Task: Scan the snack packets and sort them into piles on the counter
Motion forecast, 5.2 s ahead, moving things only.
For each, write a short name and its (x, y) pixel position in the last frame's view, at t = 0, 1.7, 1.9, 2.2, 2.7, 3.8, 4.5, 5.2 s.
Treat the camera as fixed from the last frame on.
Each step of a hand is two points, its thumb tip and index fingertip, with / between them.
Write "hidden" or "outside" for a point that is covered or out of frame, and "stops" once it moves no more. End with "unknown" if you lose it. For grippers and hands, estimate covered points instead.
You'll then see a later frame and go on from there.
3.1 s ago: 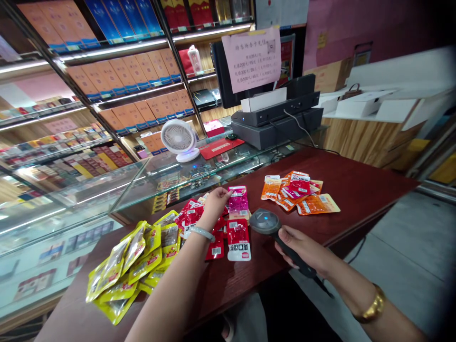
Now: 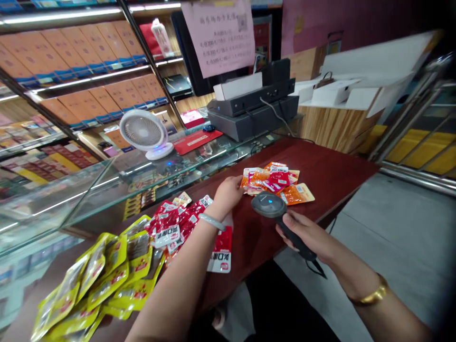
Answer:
handheld barcode scanner: (282, 220) (289, 238) (290, 237) (276, 243) (258, 252) (259, 250) (277, 241) (278, 246)
red and white snack packet: (222, 248) (258, 206) (258, 207) (261, 207) (261, 207) (261, 207) (261, 207) hidden
red and white snack packet: hidden (188, 254) (188, 254) (188, 254) (217, 241) (222, 225) (240, 204) (285, 206)
right hand: (280, 214)/(279, 225) (289, 234)/(286, 244) (289, 234)/(285, 243) (275, 240)/(275, 253) (255, 249)/(257, 260) (257, 247)/(258, 257) (276, 236)/(273, 246) (277, 242)/(277, 255)

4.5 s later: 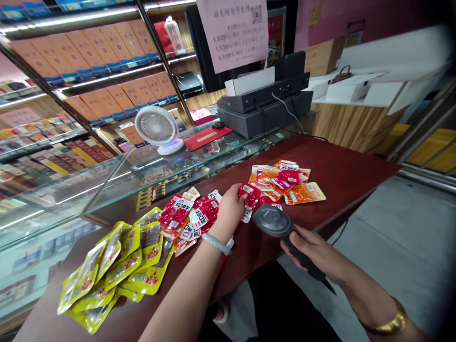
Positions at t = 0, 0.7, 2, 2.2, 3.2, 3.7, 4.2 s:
handheld barcode scanner: (286, 237) (287, 242) (297, 234) (303, 233) (259, 233) (270, 225) (283, 220)
red and white snack packet: (249, 199) (296, 203) stops
red and white snack packet: (220, 260) (220, 260) (261, 196) (267, 187) (255, 195) hidden hidden
red and white snack packet: hidden hidden (212, 204) (212, 204) (216, 209) (246, 193) (263, 184)
left hand: (244, 196)/(243, 186) (227, 229)/(223, 222) unknown
right hand: (286, 232)/(282, 242) (287, 237)/(286, 251) (297, 229)/(293, 239) (302, 227)/(299, 239) (255, 227)/(257, 239) (267, 218)/(268, 230) (282, 214)/(282, 227)

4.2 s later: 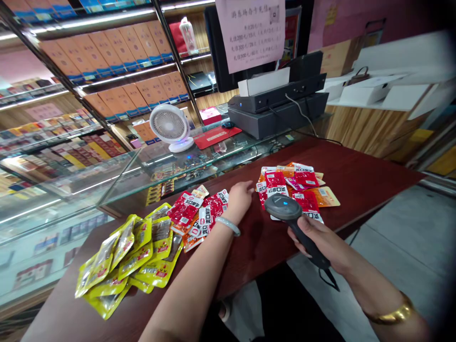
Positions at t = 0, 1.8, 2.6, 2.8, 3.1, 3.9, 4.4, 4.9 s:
handheld barcode scanner: (295, 223) (298, 227) (270, 235) (262, 235) (254, 236) (296, 224) (308, 226) (280, 238)
red and white snack packet: (217, 203) (276, 175) (270, 178) (270, 178) (270, 178) hidden hidden hidden
red and white snack packet: hidden (218, 200) (216, 201) (216, 200) (224, 196) (275, 176) (284, 175) (277, 180)
left hand: (252, 190)/(253, 183) (275, 178)/(268, 166) (221, 199)/(210, 197) (219, 197)/(212, 195) (221, 189)/(220, 188) (268, 182)/(260, 175) (272, 178)/(268, 171) (221, 221)/(216, 208)
right hand: (295, 217)/(294, 230) (299, 219)/(295, 230) (269, 227)/(268, 239) (262, 228)/(262, 241) (253, 229)/(254, 240) (299, 215)/(291, 226) (312, 215)/(301, 226) (280, 232)/(277, 242)

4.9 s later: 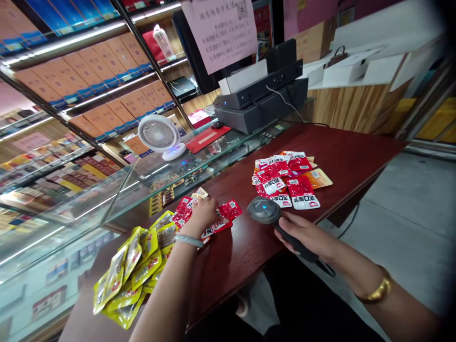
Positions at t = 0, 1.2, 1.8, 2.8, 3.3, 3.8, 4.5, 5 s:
handheld barcode scanner: (278, 224) (304, 208) (294, 218) (266, 230) (273, 221) (299, 208) (295, 205) (244, 218)
red and white snack packet: (227, 213) hidden (267, 180) (267, 183) (267, 183) hidden hidden hidden
red and white snack packet: hidden hidden hidden (232, 208) (239, 200) (254, 171) (259, 171) (254, 174)
right hand: (277, 218)/(276, 229) (306, 200)/(298, 213) (296, 210)/(293, 221) (263, 224)/(266, 236) (273, 214)/(271, 225) (300, 201)/(297, 216) (295, 197)/(294, 210) (238, 221)/(247, 226)

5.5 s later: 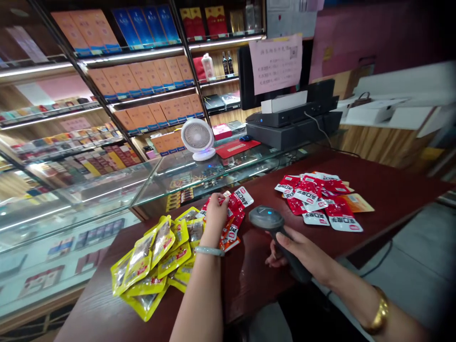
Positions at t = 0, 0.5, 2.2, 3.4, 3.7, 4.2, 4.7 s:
handheld barcode scanner: (279, 235) (280, 240) (317, 231) (305, 233) (318, 227) (309, 232) (306, 238)
red and white snack packet: (239, 201) (249, 201) (293, 199) (293, 199) hidden hidden hidden
orange snack packet: hidden hidden (225, 220) (260, 216) (284, 196) (292, 197) (292, 197)
red and white snack packet: (232, 228) (232, 228) (232, 228) (232, 228) (232, 228) (237, 221) (251, 220)
left hand: (227, 198)/(224, 199) (239, 199)/(241, 200) (267, 207)/(264, 198) (257, 225)/(245, 219) (278, 209)/(273, 200) (239, 222)/(228, 218) (251, 232)/(238, 221)
right hand: (275, 233)/(275, 242) (273, 238)/(278, 248) (313, 229)/(310, 239) (298, 233)/(298, 242) (312, 225)/(312, 236) (304, 232)/(303, 242) (299, 237)/(300, 247)

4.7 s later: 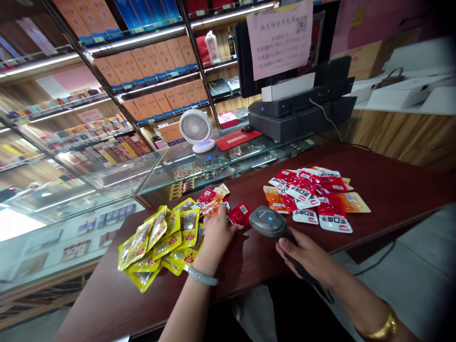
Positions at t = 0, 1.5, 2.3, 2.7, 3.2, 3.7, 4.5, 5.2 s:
handheld barcode scanner: (284, 237) (275, 237) (282, 242) (301, 230) (296, 237) (273, 250) (303, 230) (263, 219)
red and white snack packet: (240, 215) (275, 199) (275, 199) hidden hidden hidden hidden hidden
orange snack packet: hidden (217, 216) (242, 204) (266, 189) (281, 193) (281, 193) hidden hidden
orange snack packet: hidden hidden (225, 243) (225, 243) (230, 248) (228, 234) (273, 187) (273, 194)
left hand: (239, 225)/(227, 214) (222, 223)/(209, 220) (228, 204)/(230, 208) (255, 193)/(256, 196) (237, 219)/(233, 214) (233, 244)/(218, 239) (267, 198)/(261, 189) (211, 200)/(204, 196)
right hand: (275, 237)/(278, 246) (267, 240)/(272, 249) (273, 245)/(276, 251) (294, 230)/(291, 235) (289, 238)/(290, 246) (265, 255)/(263, 255) (295, 230)/(292, 235) (256, 218)/(261, 227)

